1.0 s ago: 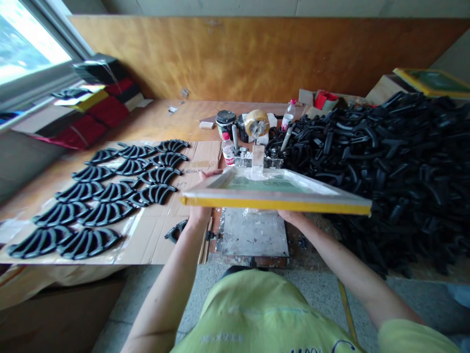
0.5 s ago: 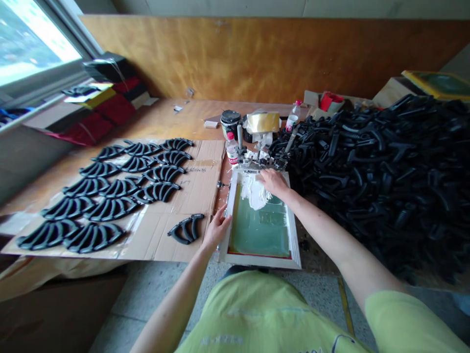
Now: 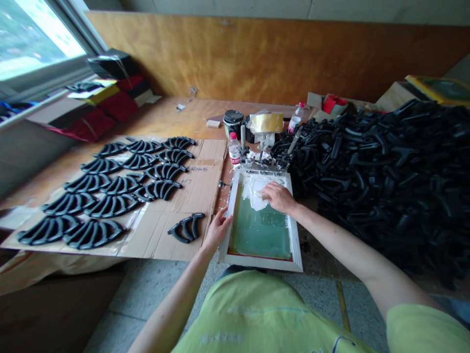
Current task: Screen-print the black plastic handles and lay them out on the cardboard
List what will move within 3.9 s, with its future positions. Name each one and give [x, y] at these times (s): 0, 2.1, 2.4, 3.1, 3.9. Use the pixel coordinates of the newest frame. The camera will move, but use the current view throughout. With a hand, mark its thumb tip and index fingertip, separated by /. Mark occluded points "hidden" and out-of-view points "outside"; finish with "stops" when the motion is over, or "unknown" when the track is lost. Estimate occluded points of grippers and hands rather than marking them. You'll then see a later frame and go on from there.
yellow-edged screen printing frame: [261, 220] [275, 171] [275, 171] [266, 213] [261, 218]
ink-covered squeegee: [263, 194] hidden hidden [263, 163] [261, 190]
left hand: [232, 217]/[229, 208] [172, 229]/[175, 237] [210, 184]/[215, 191] [219, 195]/[229, 195] [231, 216]/[229, 209]
right hand: [269, 198]/[264, 199] [315, 184]/[318, 180] [268, 200]/[274, 201] [300, 188]/[296, 186] [266, 195]/[264, 197]

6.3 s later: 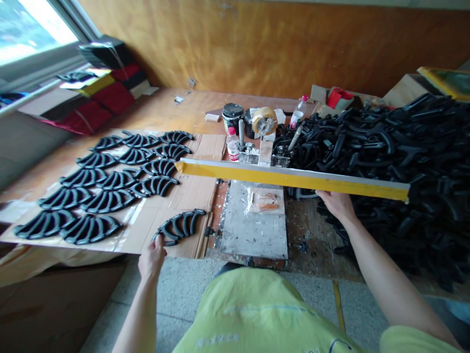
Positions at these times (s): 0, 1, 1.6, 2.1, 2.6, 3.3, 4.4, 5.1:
yellow-edged screen printing frame: [278, 177] [266, 214] [259, 217] [258, 219] [280, 178] stops
ink-covered squeegee: hidden [265, 159] [260, 199] [263, 195] hidden hidden hidden hidden
black plastic handle: [169, 236] [169, 236] [169, 236] [169, 236] [169, 236] [169, 236] [153, 226] hidden
black plastic handle: [163, 239] [158, 241] [158, 241] [158, 241] [158, 241] [158, 241] [144, 231] hidden
black plastic handle: [307, 194] hidden hidden hidden [263, 202] [160, 253] hidden hidden
fanned bunch of black handles: [184, 225] [184, 225] [184, 225] [184, 225] [184, 225] [184, 225] [166, 220] [143, 208]
left hand: [164, 235]/[168, 246] [213, 197]/[224, 197] [227, 218]/[226, 210] [227, 217]/[225, 209] [209, 165]/[222, 165] [169, 244]/[181, 249] [181, 230]/[171, 223] [161, 218]/[145, 212]
right hand: [314, 189]/[314, 188] [296, 182]/[294, 173] [267, 199]/[263, 201] [262, 197]/[258, 194] unknown

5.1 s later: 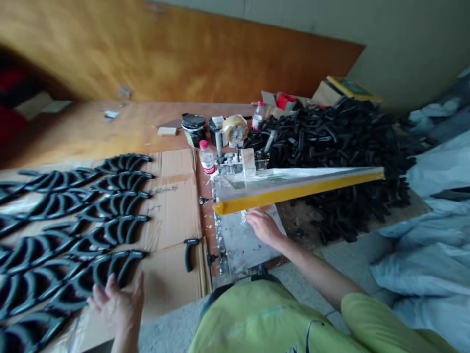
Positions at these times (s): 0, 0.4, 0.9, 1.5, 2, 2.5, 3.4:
yellow-edged screen printing frame: [294, 186] [294, 186] [294, 186] [294, 186] [294, 186] [290, 219] [264, 225]
ink-covered squeegee: hidden hidden hidden hidden hidden [261, 167] [268, 208]
black plastic handle: hidden [296, 198] [289, 196] [285, 198] [256, 205] hidden hidden
left hand: [141, 273]/[110, 276] [196, 244]/[181, 238] [211, 257]/[200, 252] [199, 239]/[193, 234] [206, 223]/[201, 217] [217, 215]/[225, 212] [230, 235]/[222, 226]
right hand: [249, 221]/[243, 220] [295, 199]/[297, 199] [287, 198]/[292, 195] [283, 201]/[284, 195] [266, 206]/[254, 204] unknown

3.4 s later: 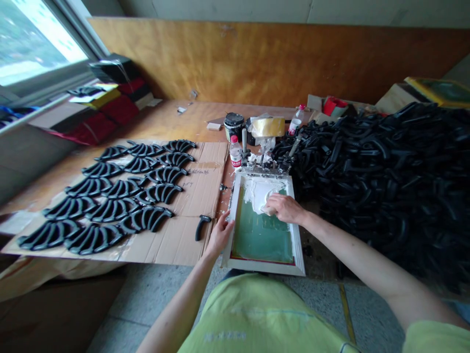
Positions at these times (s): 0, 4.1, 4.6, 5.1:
yellow-edged screen printing frame: [264, 223] [284, 174] [280, 175] [268, 214]
ink-covered squeegee: [267, 204] hidden hidden [268, 165]
left hand: [233, 221]/[231, 213] [196, 231]/[196, 234] [220, 171]/[234, 173] [220, 197]/[230, 199]
right hand: [272, 207]/[267, 209] [272, 207]/[265, 205] [267, 209]/[261, 205] [302, 189]/[294, 186]

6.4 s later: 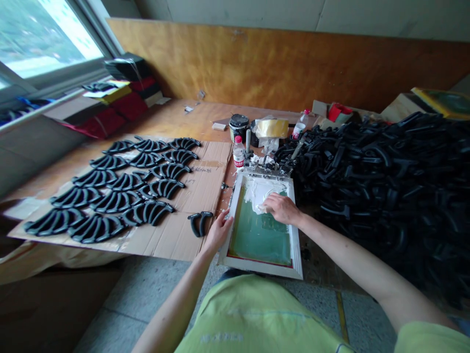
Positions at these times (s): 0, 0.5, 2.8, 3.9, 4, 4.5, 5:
yellow-edged screen printing frame: [263, 225] [275, 197] [291, 179] stops
ink-covered squeegee: [265, 203] [268, 160] stops
white wiping cloth: hidden hidden hidden [258, 229] [258, 229] [266, 233] [247, 225]
left hand: [233, 217]/[231, 211] [220, 178]/[230, 177] [225, 197]/[227, 198] [247, 237]/[245, 236] stops
right hand: [267, 205]/[262, 205] [301, 184]/[296, 185] [254, 209]/[255, 204] [264, 237]/[251, 232] [262, 236]/[250, 231] [269, 231]/[259, 229] [247, 221]/[247, 222]

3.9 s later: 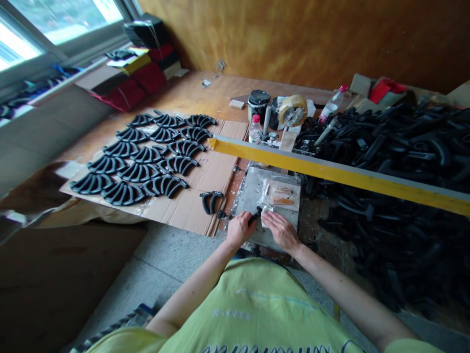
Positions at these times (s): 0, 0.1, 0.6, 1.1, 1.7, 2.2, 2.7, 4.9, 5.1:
yellow-edged screen printing frame: [319, 169] [319, 169] [319, 169] [319, 169] [319, 169] [319, 169] [319, 169] hidden [285, 172]
black plastic handle: [253, 218] [253, 218] [254, 217] [250, 218] [254, 216] [285, 220] [298, 224] hidden [320, 203]
white wiping cloth: [266, 216] [266, 216] [274, 221] [256, 210] [281, 200] [329, 216] [308, 217] hidden hidden
left hand: [254, 222]/[252, 220] [253, 222]/[252, 221] [253, 221]/[251, 220] [253, 222]/[252, 221] [254, 222]/[252, 220] [283, 225]/[280, 224] [300, 227]/[300, 224] unknown
right hand: [271, 224]/[259, 217] [270, 223]/[257, 217] [277, 219]/[267, 216] [256, 206]/[255, 207] [278, 193]/[282, 193] [332, 210]/[334, 210] [313, 219]/[307, 215] [339, 202]/[339, 199] [318, 203]/[317, 197]

